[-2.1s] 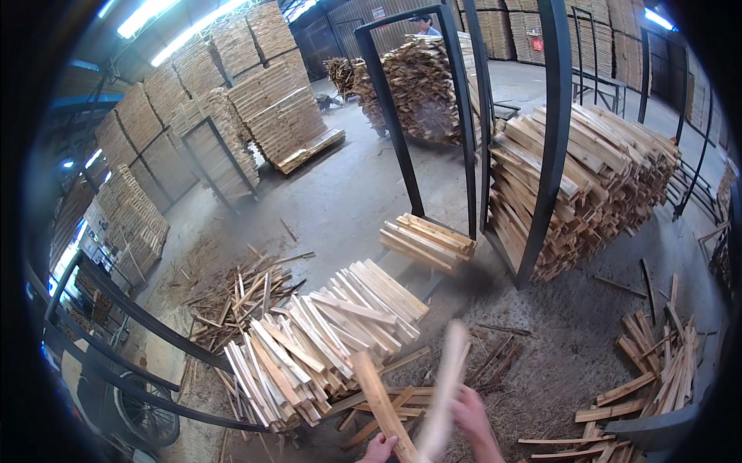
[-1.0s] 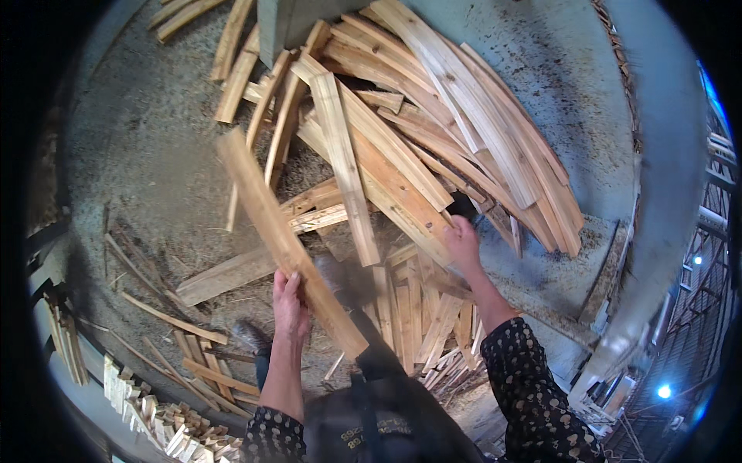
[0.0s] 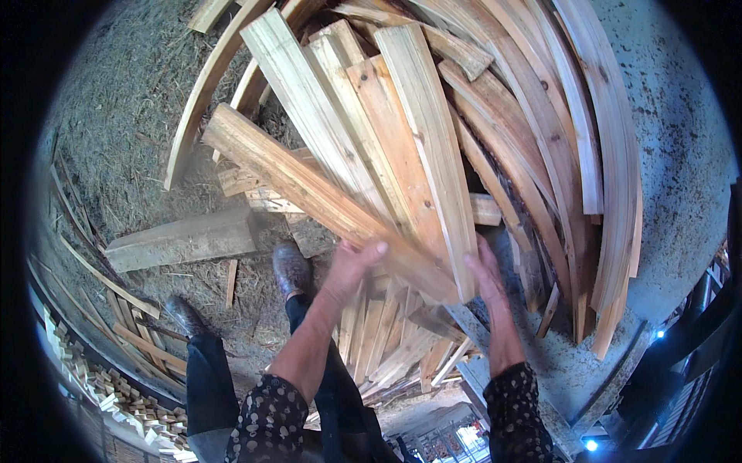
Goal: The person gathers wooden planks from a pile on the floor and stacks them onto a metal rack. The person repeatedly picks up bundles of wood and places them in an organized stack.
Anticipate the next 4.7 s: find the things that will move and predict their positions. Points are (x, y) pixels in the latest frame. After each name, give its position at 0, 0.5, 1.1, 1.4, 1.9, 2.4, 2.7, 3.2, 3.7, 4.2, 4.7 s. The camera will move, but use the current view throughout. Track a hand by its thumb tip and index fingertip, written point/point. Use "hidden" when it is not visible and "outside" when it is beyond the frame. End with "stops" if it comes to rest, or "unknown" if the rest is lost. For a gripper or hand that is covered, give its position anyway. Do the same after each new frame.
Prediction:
orange-brown wooden plank: (330, 206) (332, 193) (307, 209) (308, 201) (316, 202) (288, 323) (263, 436) (240, 415) (220, 439) hidden hidden
bundle of pale wooden planks: (377, 156) (381, 170) (362, 159) (348, 151) (334, 161) (266, 269) (203, 423) (225, 421) (231, 445) hidden hidden
left hand: (386, 244)/(378, 223) (396, 248)/(396, 236) (359, 259)/(367, 253) (367, 249)/(375, 239) (376, 260)/(388, 246) (340, 362)/(360, 346) (309, 452)/(336, 426) (253, 405)/(281, 396) (267, 454)/(276, 429) unknown
right hand: (467, 255)/(469, 230) (439, 276)/(465, 243) (409, 270)/(426, 245) (411, 237)/(434, 200) (418, 249)/(431, 205) (384, 378)/(401, 303) outside/(377, 395) (293, 418)/(306, 370) (282, 452)/(290, 393) unknown

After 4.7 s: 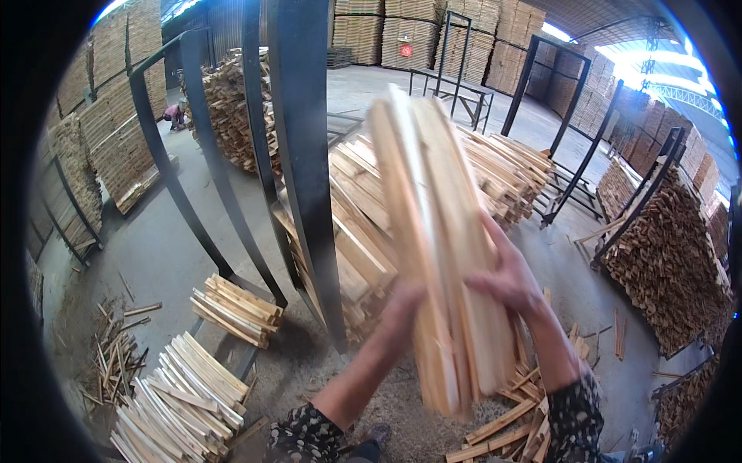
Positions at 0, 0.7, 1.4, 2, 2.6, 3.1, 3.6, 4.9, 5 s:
orange-brown wooden plank: (415, 255) (384, 220) hidden hidden hidden hidden hidden hidden hidden
bundle of pale wooden planks: (458, 249) (412, 220) hidden hidden hidden hidden hidden hidden hidden
left hand: (429, 283)/(447, 274) (384, 364)/(385, 360) outside unknown
right hand: (467, 278)/(481, 219) (417, 303)/(421, 283) outside outside outside outside outside unknown

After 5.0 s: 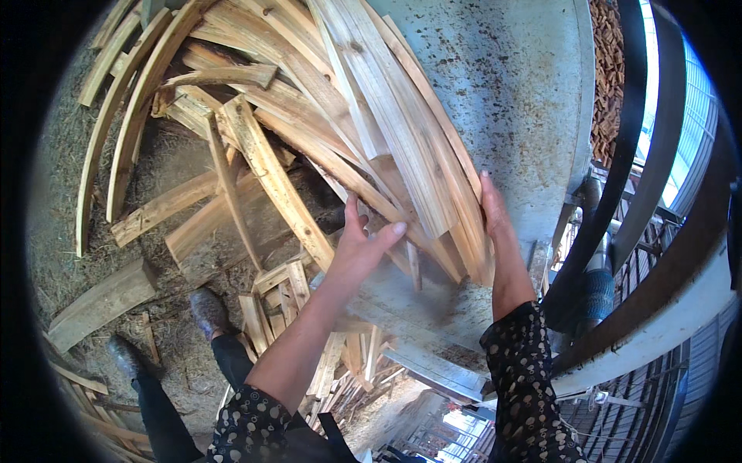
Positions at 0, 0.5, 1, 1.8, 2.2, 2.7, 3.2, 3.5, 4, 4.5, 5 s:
bundle of long wooden planks: (406, 133) (361, 164) (247, 207) (167, 353) outside outside outside outside outside hidden hidden
bunch of narrow wooden slats: hidden hidden hidden hidden hidden hidden hidden (101, 297) (98, 335) (77, 328) (77, 328)
left hand: (400, 224)/(351, 195) (376, 265)/(342, 228) (249, 295)/(235, 262) (204, 361)/(142, 277) outside outside outside outside/(192, 458) outside outside unknown
right hand: (483, 171)/(462, 179) (442, 211)/(427, 219) (318, 279)/(311, 273) (269, 358)/(257, 327) outside outside outside outside/(231, 438) outside outside unknown

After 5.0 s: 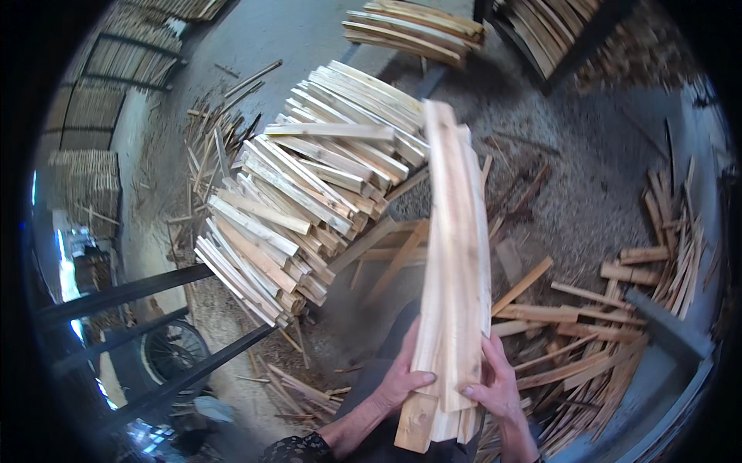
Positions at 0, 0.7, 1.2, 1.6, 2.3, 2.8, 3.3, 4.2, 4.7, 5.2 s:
bundle of long wooden planks: (452, 278) (325, 225) (568, 272) (641, 211) (578, 187) (658, 183) hidden hidden hidden hidden
left hand: (433, 376)/(421, 320) (344, 313)/(319, 275) (552, 326)/(535, 279) (639, 237)/(614, 223) (582, 198)/(566, 195) (661, 220)/(642, 197) unknown
right hand: (459, 390)/(473, 334) (367, 319)/(350, 272) (550, 350)/(565, 316) (641, 257)/(634, 247) (584, 216)/(575, 219) (651, 238)/(636, 236) unknown

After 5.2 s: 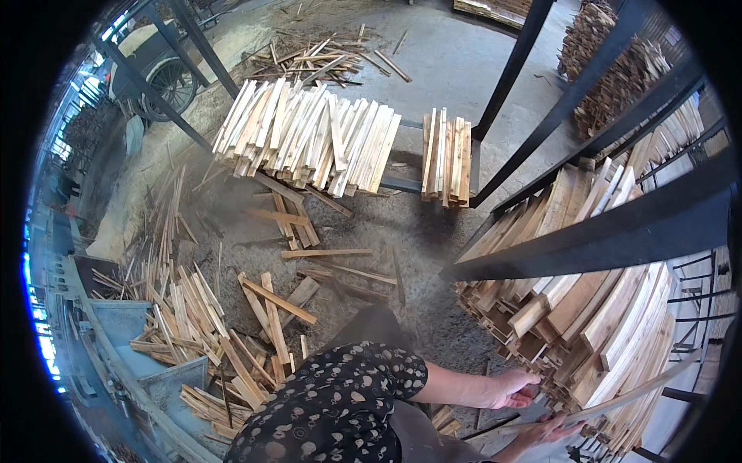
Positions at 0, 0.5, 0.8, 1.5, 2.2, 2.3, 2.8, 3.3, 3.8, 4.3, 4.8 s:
thin wooden strip: (591, 411) (593, 397) (595, 380) (337, 347) hidden hidden hidden hidden hidden hidden hidden
wide tan wooden plank: (276, 318) (276, 318) (276, 318) (276, 318) (276, 318) (276, 318) (282, 308) (289, 297) (288, 296) (295, 304) (287, 312)
wide pale wooden plank: (255, 303) (255, 303) (255, 303) (255, 303) (255, 303) (255, 303) (261, 311) (271, 309) (274, 305) (285, 307) (274, 314)
bunch of narrow wooden slats: (278, 301) (278, 301) (278, 301) (278, 301) (278, 301) (278, 301) (280, 296) (324, 255) (328, 262) (334, 269) (323, 275)
left hand: (540, 381)/(535, 386) (489, 335)/(493, 330) (475, 338)/(496, 300) (345, 337)/(341, 338) (338, 396)/(325, 398) (312, 370)/(296, 371) (307, 341)/(297, 344) (310, 341)/(299, 340) (311, 332)/(306, 333) (324, 337)/(322, 337) (316, 354)/(320, 355)
right hand: (565, 419)/(581, 424) (587, 382)/(605, 380) (521, 336)/(541, 314) (361, 364)/(365, 367) (337, 325)/(342, 322) (338, 321)/(344, 315) (317, 319)/(321, 311) (377, 259)/(375, 247) (374, 282)/(377, 271) (379, 292)/(378, 278) (367, 309)/(377, 307)

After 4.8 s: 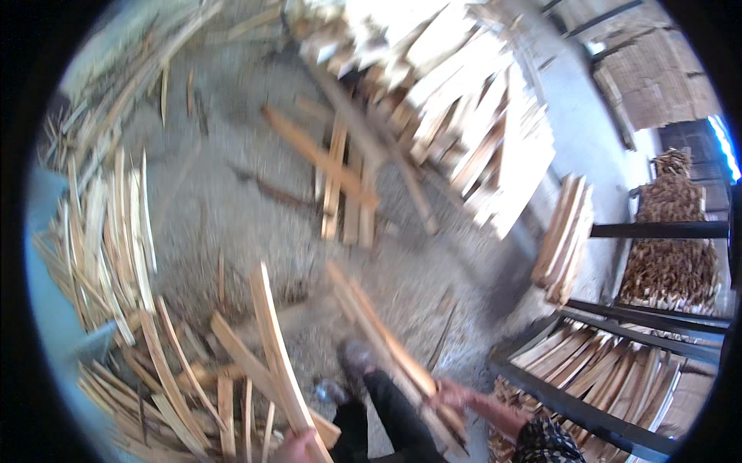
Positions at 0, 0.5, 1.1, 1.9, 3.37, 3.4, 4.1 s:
wide tan wooden plank: (282, 365) (323, 352) (550, 403) hidden hidden hidden hidden
wide pale wooden plank: (264, 376) (224, 377) (467, 402) hidden hidden hidden hidden
bunch of narrow wooden slats: (388, 347) (598, 31) hidden hidden hidden hidden hidden
left hand: (309, 429)/(306, 421) (362, 437)/(356, 418) outside outside outside/(325, 461) outside/(319, 460) (236, 430)/(238, 422)
right hand: (422, 405)/(424, 395) (653, 110)/(652, 107) outside unknown

